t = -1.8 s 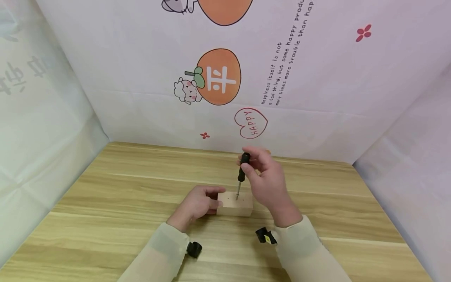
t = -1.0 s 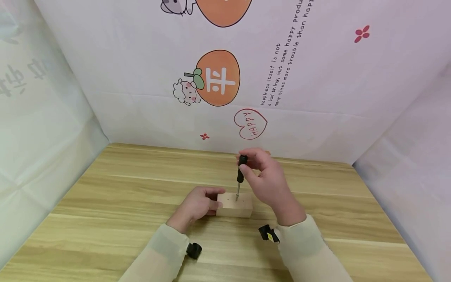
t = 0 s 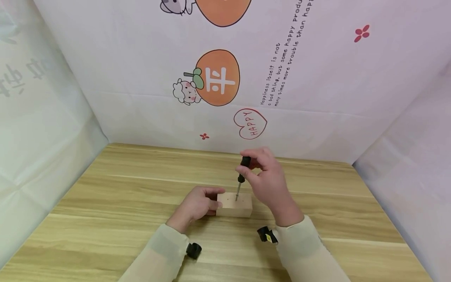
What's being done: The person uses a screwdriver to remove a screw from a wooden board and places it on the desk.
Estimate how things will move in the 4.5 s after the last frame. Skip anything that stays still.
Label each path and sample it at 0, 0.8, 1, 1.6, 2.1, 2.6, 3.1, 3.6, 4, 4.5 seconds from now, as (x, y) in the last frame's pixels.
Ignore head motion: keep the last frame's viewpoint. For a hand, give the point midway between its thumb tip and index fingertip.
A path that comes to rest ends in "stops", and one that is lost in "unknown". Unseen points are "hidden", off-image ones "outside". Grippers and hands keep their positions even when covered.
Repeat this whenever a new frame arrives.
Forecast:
right hand: (241, 162) (243, 160) (247, 157) stops

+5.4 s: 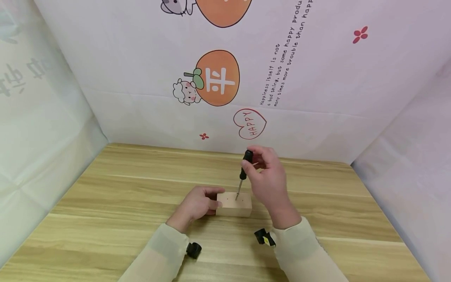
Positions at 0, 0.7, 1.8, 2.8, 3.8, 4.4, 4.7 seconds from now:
black-handled screwdriver: (244, 172) (246, 171) (248, 170) (325, 189) (319, 230) stops
right hand: (248, 156) (253, 153) (257, 152) (327, 182) (322, 232) (329, 229) (345, 184)

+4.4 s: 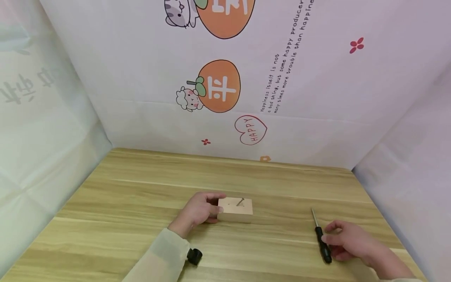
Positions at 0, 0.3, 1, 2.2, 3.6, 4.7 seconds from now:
small metal screw: (240, 202) (240, 202) (240, 202) (240, 201) (247, 200) (260, 246)
right hand: (329, 233) (344, 189) (265, 183) (243, 196) (253, 192) (261, 235)

